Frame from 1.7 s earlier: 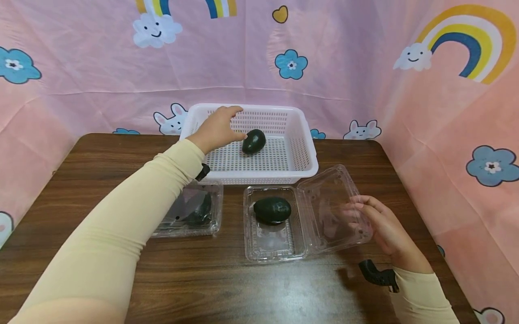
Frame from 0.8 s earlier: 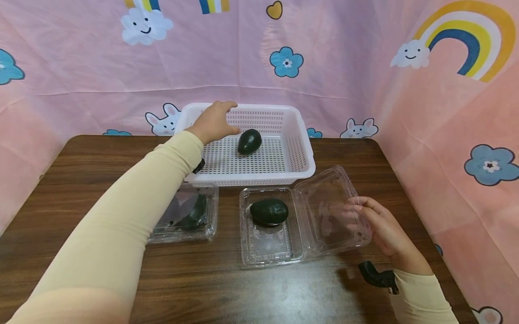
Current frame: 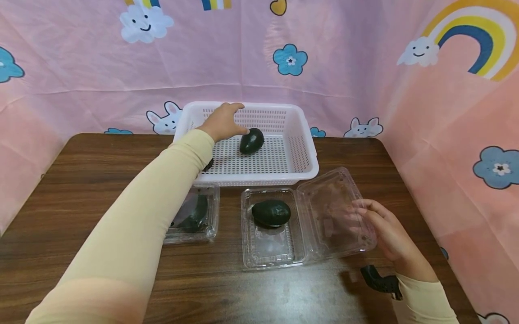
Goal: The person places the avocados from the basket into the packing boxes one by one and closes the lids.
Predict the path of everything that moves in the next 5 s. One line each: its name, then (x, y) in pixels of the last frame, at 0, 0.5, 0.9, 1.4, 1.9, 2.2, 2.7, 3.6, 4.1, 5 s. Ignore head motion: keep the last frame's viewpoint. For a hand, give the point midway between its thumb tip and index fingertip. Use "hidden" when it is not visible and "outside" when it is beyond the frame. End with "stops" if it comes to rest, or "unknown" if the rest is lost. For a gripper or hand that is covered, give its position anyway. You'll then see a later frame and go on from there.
dark green avocado: (251, 141) (251, 141) (251, 141) (251, 141) (251, 141) (251, 141) (255, 139) (256, 144) (254, 142) (252, 125)
left hand: (237, 118) (241, 120) (245, 125) (246, 129) (248, 134) (248, 135) (250, 138) (249, 144) (248, 142) (244, 126)

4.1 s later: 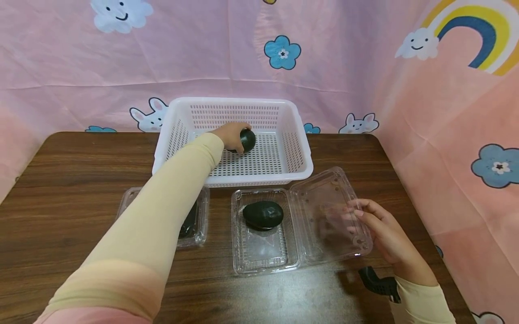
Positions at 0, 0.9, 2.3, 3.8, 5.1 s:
dark green avocado: (246, 140) (242, 123) (242, 131) (242, 151) (253, 191)
left hand: (239, 140) (234, 124) (235, 132) (237, 151) (249, 191)

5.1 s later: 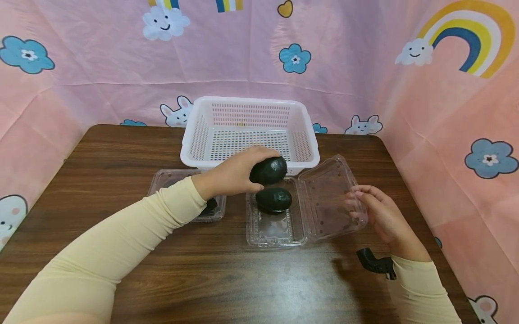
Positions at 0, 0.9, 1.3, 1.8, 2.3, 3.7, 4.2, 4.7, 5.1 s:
dark green avocado: (268, 170) (273, 200) (273, 207) (273, 212) (273, 219) (275, 227) stops
left hand: (264, 172) (268, 200) (268, 208) (268, 212) (268, 217) (269, 226) stops

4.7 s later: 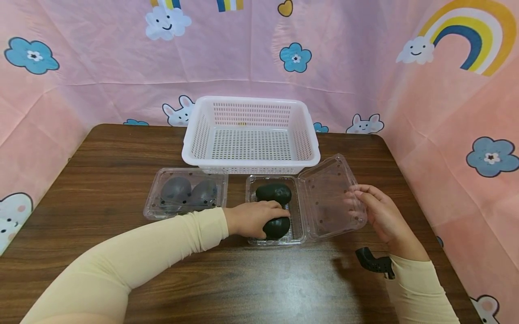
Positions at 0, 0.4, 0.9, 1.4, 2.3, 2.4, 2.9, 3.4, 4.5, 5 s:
left hand: (270, 226) (269, 224) (268, 222) (270, 212) (252, 179) (251, 178) (249, 181) (249, 182) (250, 184) (247, 190)

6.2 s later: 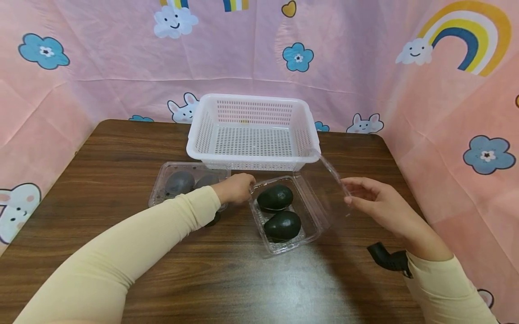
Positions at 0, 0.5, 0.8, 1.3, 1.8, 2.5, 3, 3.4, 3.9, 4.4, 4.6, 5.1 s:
left hand: (245, 189) (246, 194) (246, 197) (248, 198) (250, 199) (252, 201) (254, 203) stops
right hand: (334, 190) (327, 190) (324, 192) (320, 195) (319, 201) (315, 204) (316, 208) (316, 209) (318, 212) (318, 213) stops

